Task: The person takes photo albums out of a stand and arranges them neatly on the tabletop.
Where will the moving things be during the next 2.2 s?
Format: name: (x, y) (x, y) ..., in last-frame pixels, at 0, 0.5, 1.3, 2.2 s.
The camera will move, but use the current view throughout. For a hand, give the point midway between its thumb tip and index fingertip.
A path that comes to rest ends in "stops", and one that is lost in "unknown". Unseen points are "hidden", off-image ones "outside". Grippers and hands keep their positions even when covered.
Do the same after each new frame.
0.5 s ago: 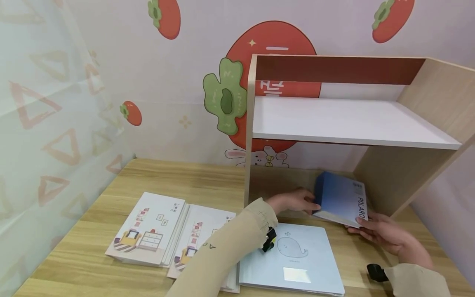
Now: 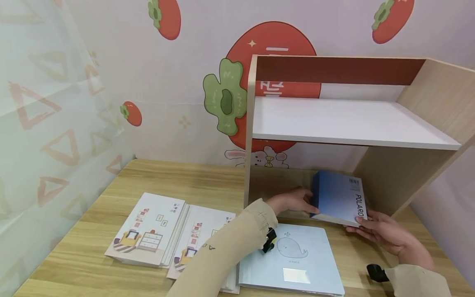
left hand: (318, 205) (318, 202) (315, 192) (317, 193)
right hand: (359, 216) (359, 215) (362, 210) (365, 205)

